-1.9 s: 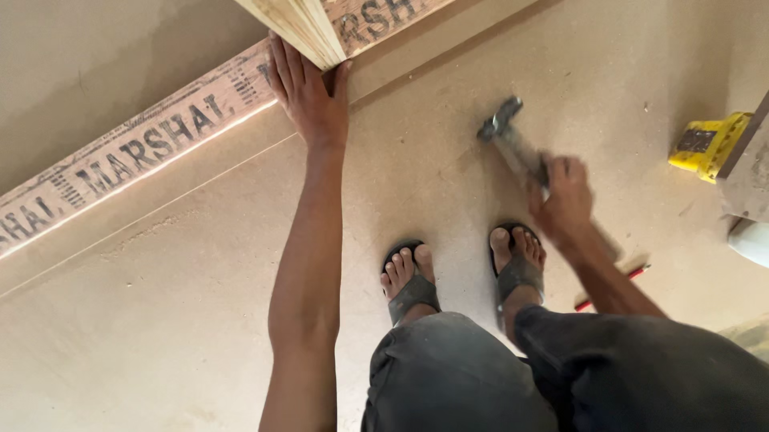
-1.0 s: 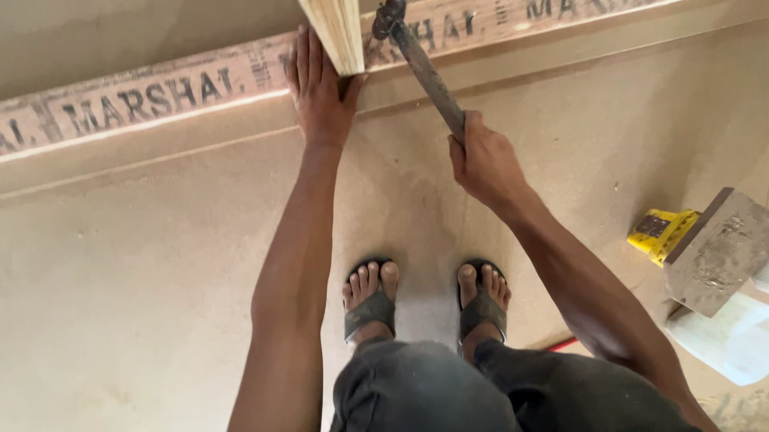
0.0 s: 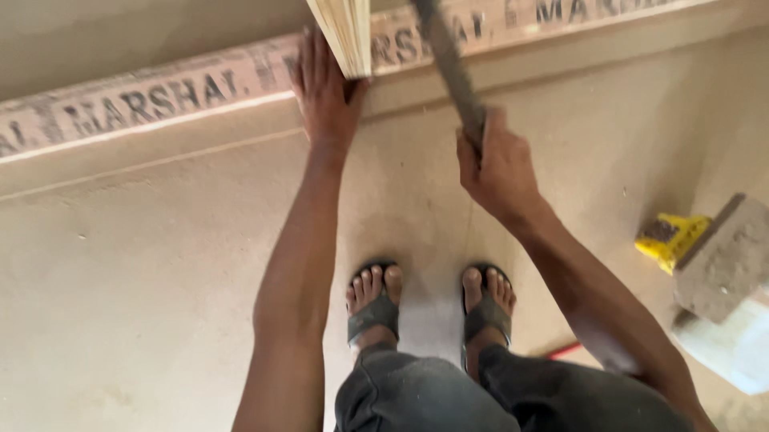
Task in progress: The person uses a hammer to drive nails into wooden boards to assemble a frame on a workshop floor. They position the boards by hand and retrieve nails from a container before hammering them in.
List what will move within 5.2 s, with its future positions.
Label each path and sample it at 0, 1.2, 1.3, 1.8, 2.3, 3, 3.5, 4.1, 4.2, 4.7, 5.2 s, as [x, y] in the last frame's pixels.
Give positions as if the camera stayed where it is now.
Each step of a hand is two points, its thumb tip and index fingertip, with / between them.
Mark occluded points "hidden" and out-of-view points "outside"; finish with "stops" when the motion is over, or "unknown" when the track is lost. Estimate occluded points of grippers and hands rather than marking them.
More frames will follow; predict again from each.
ball-peen hammer with wooden handle: [457, 82] [450, 69] [495, 49] [435, 97] [476, 143] [478, 131] [495, 129] [511, 124] [534, 115] [526, 48] [527, 80]
right hand: [463, 136]/[482, 121] [462, 125]/[478, 113] [486, 121]/[506, 105] [447, 146]/[457, 131] [471, 158]/[485, 134] [472, 147]/[483, 120] [484, 148]/[496, 118] [492, 145]/[499, 106] [505, 127]/[508, 94] [488, 90]/[489, 56] [497, 119]/[498, 61]

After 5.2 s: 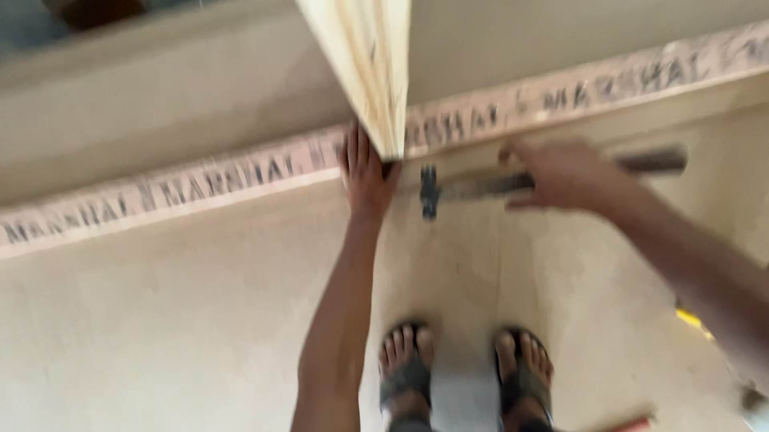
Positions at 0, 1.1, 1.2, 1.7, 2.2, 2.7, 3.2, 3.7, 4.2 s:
ball-peen hammer with wooden handle: [535, 180] [467, 187] [486, 183] [465, 197] [450, 181] [468, 181] [491, 193] [457, 186] [497, 191]
left hand: [400, 166]/[370, 134] [405, 168]/[371, 137] [405, 169]/[370, 137] [403, 168]/[368, 139] [410, 242]/[401, 210] [409, 245]/[403, 213] [409, 245]/[403, 213] [407, 241]/[401, 212] [412, 170]/[368, 137]
right hand: [512, 212]/[509, 166] [466, 218]/[477, 206] [469, 219]/[486, 206] [457, 222]/[474, 207] [455, 212]/[470, 203] [463, 216]/[478, 207] [473, 218]/[490, 207] [458, 220]/[473, 208] [499, 214]/[520, 193]

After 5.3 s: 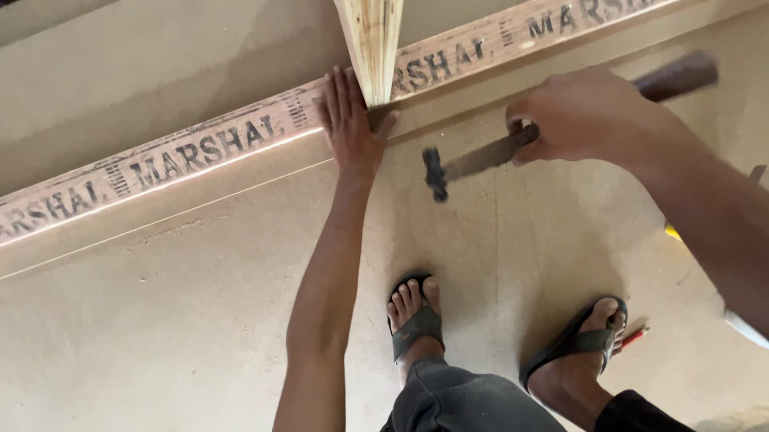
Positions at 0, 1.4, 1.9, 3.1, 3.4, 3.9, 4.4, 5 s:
ball-peen hammer with wooden handle: [547, 130] outside outside outside outside outside outside outside
left hand: [392, 113]/[342, 74] [336, 197]/[329, 197] outside outside outside outside outside outside
right hand: [524, 162]/[527, 132] outside outside outside outside outside outside outside

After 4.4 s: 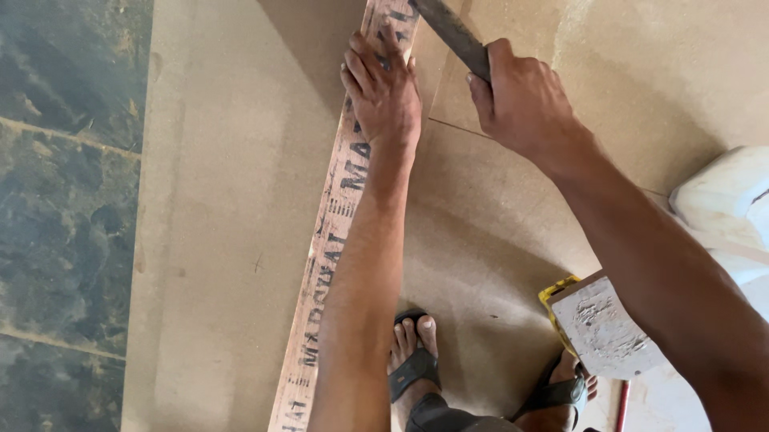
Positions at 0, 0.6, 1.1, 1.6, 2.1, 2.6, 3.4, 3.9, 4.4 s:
ball-peen hammer with wooden handle: [471, 50] [519, 40] [522, 54] [563, 70] [520, 80] [459, 56] [457, 49] [469, 57] [497, 74]
left hand: [411, 63]/[384, 24] [411, 69]/[384, 31] [410, 64]/[382, 25] outside [406, 123]/[384, 82] [407, 123]/[388, 81] [403, 124]/[386, 83] [403, 123]/[384, 83] [404, 112]/[387, 82]
right hand: [469, 76]/[490, 64] [509, 82]/[528, 62] [511, 82]/[522, 69] [536, 119]/[537, 123] [514, 114]/[527, 105] [461, 89]/[479, 76] [461, 94]/[480, 75] [463, 98]/[484, 75] [489, 105]/[500, 99]

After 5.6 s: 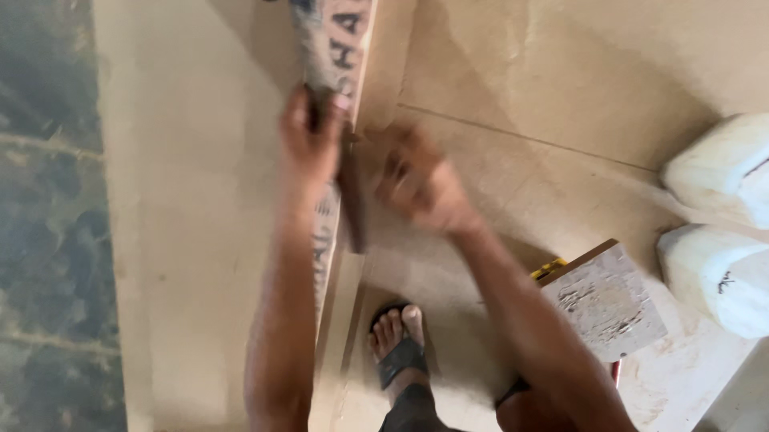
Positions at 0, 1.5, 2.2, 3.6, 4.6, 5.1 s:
ball-peen hammer with wooden handle: [327, 114] [268, 108] [270, 118] [341, 107] [431, 46] [429, 42]
left hand: [343, 95]/[334, 83] [272, 72]/[265, 29] [269, 92]/[254, 50] [316, 86]/[331, 48] [352, 135]/[345, 92] [345, 138]/[342, 90]
right hand: [385, 179]/[376, 137] [471, 50]/[462, 37] [391, 34]/outside [380, 145]/[361, 140] [434, 94]/[454, 76] [437, 80]/[453, 66]

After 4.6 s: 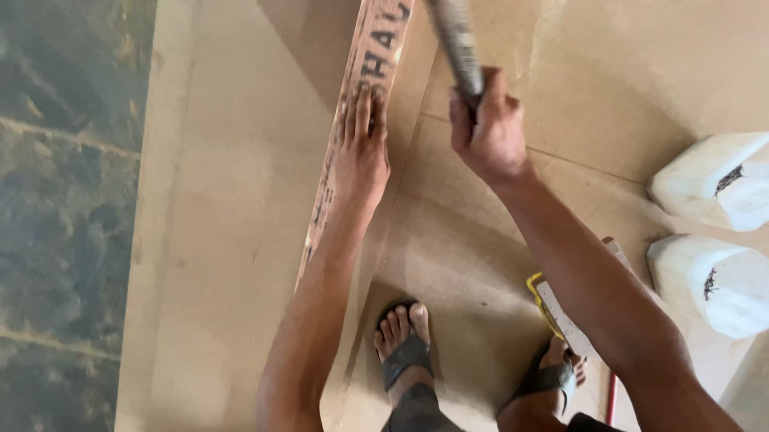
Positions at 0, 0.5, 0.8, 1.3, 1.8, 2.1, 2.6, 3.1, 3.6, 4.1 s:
ball-peen hammer with wooden handle: [460, 54] [454, 56] [517, 90] [509, 204] [595, 259] [491, 279] [414, 299] [385, 309] [402, 264] [379, 274]
left hand: [378, 134]/[378, 94] [372, 137]/[374, 93] [370, 167]/[367, 139] [529, 328]/[472, 299] [624, 253]/[582, 243] [523, 257]/[482, 241] [377, 326]/[337, 316] [379, 324]/[340, 315] [376, 318]/[339, 309] [371, 317]/[339, 307]
right hand: [460, 94]/[478, 80] [459, 88]/[473, 77] [499, 108]/[512, 107] [496, 219]/[503, 219] [567, 265]/[578, 268] [485, 297]/[474, 284] [419, 323]/[424, 315] [417, 324]/[420, 308] [423, 303]/[426, 289] [408, 300]/[413, 288]

